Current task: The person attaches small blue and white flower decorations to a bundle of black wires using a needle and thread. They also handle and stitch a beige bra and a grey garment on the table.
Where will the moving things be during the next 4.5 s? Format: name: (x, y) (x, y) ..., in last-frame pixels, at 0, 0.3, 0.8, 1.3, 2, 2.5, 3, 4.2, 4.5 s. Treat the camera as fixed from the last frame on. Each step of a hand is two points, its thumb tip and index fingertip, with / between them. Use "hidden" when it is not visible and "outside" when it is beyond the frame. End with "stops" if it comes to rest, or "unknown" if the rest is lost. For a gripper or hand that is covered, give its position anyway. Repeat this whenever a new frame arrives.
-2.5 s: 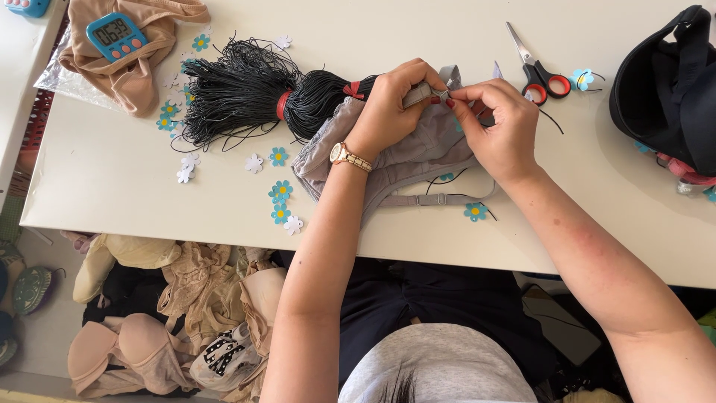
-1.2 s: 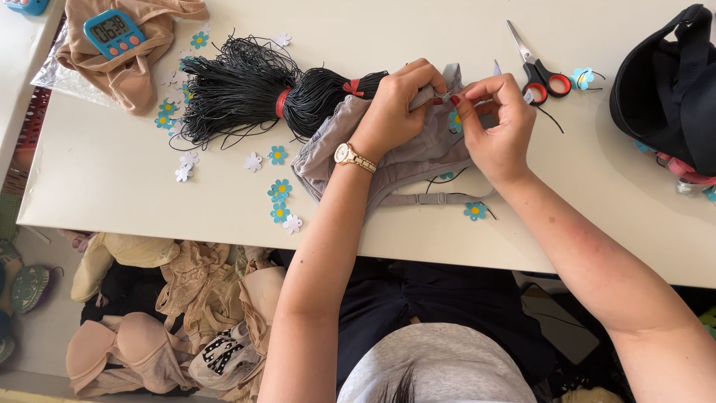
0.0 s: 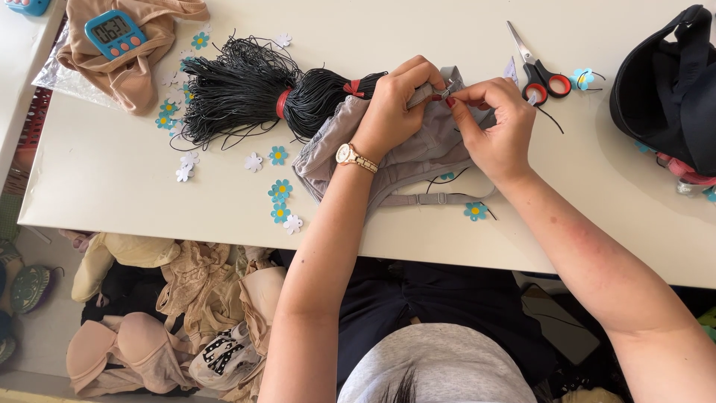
short black cord: hidden hidden hidden hidden (459, 102) hidden hidden (447, 85) (447, 84)
left hand: (416, 102)/(439, 92) (417, 101)/(438, 91) (420, 102)/(445, 89) (436, 95)/(454, 89) (441, 104)/(451, 104) (449, 118)/(459, 103) (458, 104)/(462, 95) (429, 72)/(426, 77) (427, 74)/(427, 78)
right hand: (458, 98)/(457, 103) (459, 95)/(459, 99) (459, 92)/(461, 92) (468, 97)/(463, 96) (471, 84)/(466, 92) (469, 84)/(468, 90) (468, 84)/(467, 89) (457, 102)/(458, 106) (462, 91)/(477, 88)

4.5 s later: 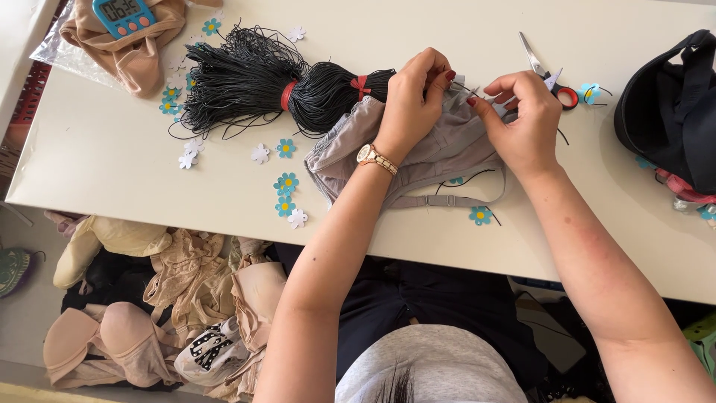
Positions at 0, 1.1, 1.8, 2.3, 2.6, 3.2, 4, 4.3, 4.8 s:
short black cord: (462, 87) (459, 91) (469, 90) (476, 90) (478, 82) (479, 94) (476, 88) (474, 92) (471, 100)
left hand: (443, 76)/(443, 79) (443, 77)/(445, 83) (444, 78)/(446, 81) (456, 73)/(456, 79) (472, 90)/(466, 82) (471, 91)/(474, 93) (474, 95)/(477, 84) (466, 96)/(474, 82) (456, 96)/(464, 58)
right hand: (475, 96)/(491, 94) (475, 104)/(462, 91) (482, 104)/(460, 94) (499, 82)/(496, 74) (491, 88)/(515, 81) (488, 89)/(509, 76) (482, 91)/(499, 78) (476, 96)/(493, 79) (480, 97)/(499, 99)

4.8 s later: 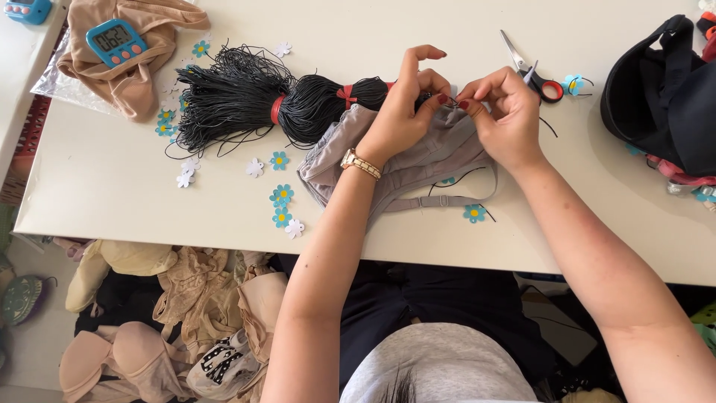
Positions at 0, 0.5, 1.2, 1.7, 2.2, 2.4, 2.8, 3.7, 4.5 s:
left hand: (438, 99)/(442, 62) (447, 101)/(453, 85) (448, 94)/(461, 73) (442, 94)/(446, 95) (452, 95)/(451, 82) (448, 98)/(449, 79) (451, 99)/(447, 66) (448, 98)/(449, 72) (436, 102)/(454, 77)
right hand: (462, 98)/(480, 99) (465, 91)/(494, 79) (461, 94)/(483, 84) (454, 100)/(463, 87) (461, 91)/(461, 90) (459, 94)/(459, 92) (455, 100)/(453, 94) (469, 93)/(462, 101) (464, 94)/(461, 100)

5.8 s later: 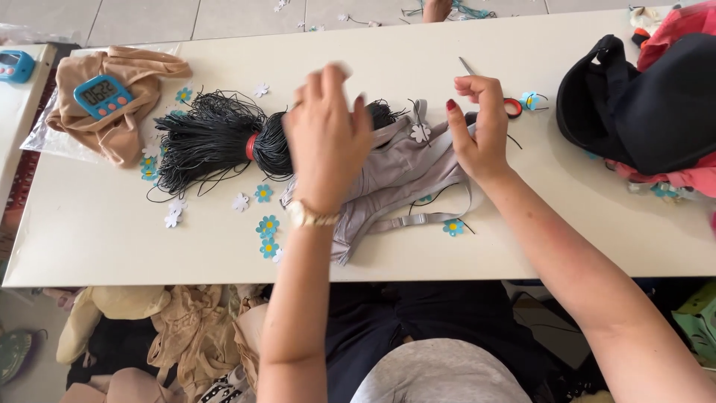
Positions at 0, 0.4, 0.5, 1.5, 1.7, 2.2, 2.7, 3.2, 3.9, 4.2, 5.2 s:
grey bra: (386, 177) (365, 182) (368, 182) (636, 158) (681, 107) outside outside outside hidden hidden hidden
short black cord: hidden hidden hidden hidden hidden hidden (406, 207) (406, 207) (406, 207) (406, 207) (402, 111)
left hand: (358, 99)/(348, 80) (320, 169)/(303, 172) (323, 155)/(311, 162) (536, 165)/(567, 142) (598, 179)/(615, 164) (635, 135)/(611, 51) (446, 179)/(452, 154) (385, 216)/(393, 210) (341, 191)/(344, 189) (375, 190)/(372, 184) (412, 136)/(412, 136)
right hand: (453, 103)/(458, 85) (429, 131)/(444, 92) (394, 186)/(407, 114) (481, 149)/(550, 42) (524, 172)/(615, 28) outside outside (697, 149)/(688, 127) (444, 132)/(438, 130) (415, 148)/(408, 142) (429, 103)/(417, 107)

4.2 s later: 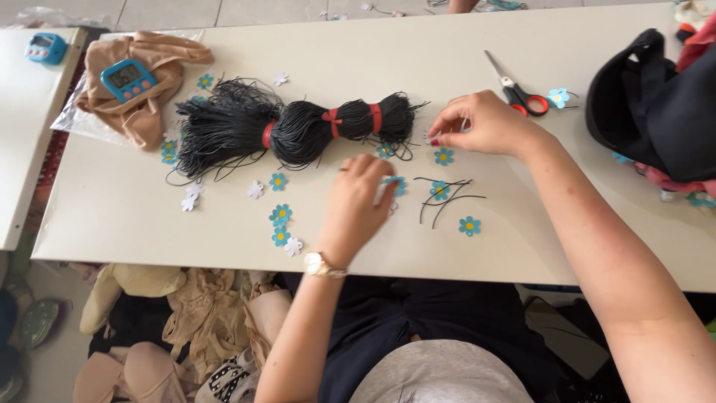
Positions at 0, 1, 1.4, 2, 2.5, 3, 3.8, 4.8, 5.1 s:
short black cord: (424, 205) (428, 104) (453, 108) (473, 116) (468, 100) (468, 109) (441, 103) (437, 112) (437, 113)
blue and white paper flower tag: (385, 150) hidden hidden hidden hidden (429, 114) (421, 105) stops
left hand: (395, 184)/(392, 177) (437, 131)/(437, 130) (441, 113)/(435, 95) (421, 140)/(427, 131) (429, 124)/(435, 126) (427, 120)/(432, 108) (415, 113)/(417, 102) stops
right hand: (438, 143)/(432, 137) (457, 97)/(444, 100) (456, 94)/(458, 102) (489, 72)/(494, 92) (478, 81)/(493, 75) (473, 84)/(479, 84) (456, 105)/(478, 111) (448, 114)/(470, 118) (448, 114)/(469, 118)

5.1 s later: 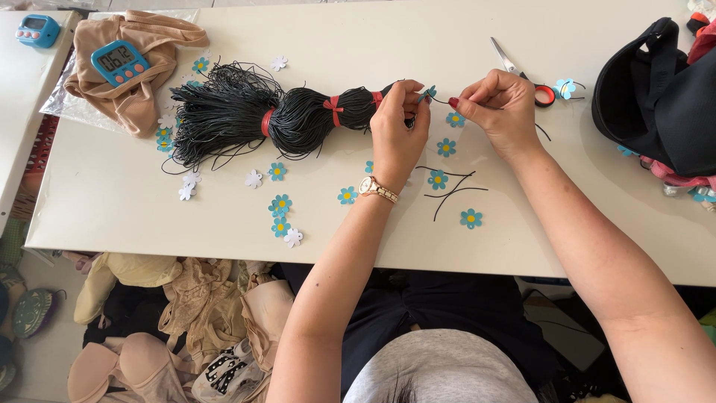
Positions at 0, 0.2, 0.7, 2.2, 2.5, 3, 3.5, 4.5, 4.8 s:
short black cord: (442, 101) (441, 101) (440, 103) (447, 98) (447, 98) (445, 99) (440, 102) (441, 88) (436, 84)
blue and white paper flower tag: (428, 93) (429, 93) (428, 94) (429, 95) (429, 95) (429, 96) (430, 96) (441, 104) (439, 103)
left hand: (422, 103)/(422, 91) (421, 103)/(421, 91) (422, 102)/(422, 91) (422, 104)/(424, 94) (423, 105)/(425, 94) (423, 106)/(424, 94) (425, 107)/(425, 92) (435, 113)/(447, 97) (433, 112)/(443, 90)
right hand: (453, 103)/(475, 106) (452, 103)/(475, 107) (450, 106)/(471, 110) (463, 95)/(482, 101) (463, 96)/(482, 101) (457, 95)/(477, 102) (445, 106)/(468, 113) (440, 110)/(456, 107) (443, 107)/(453, 103)

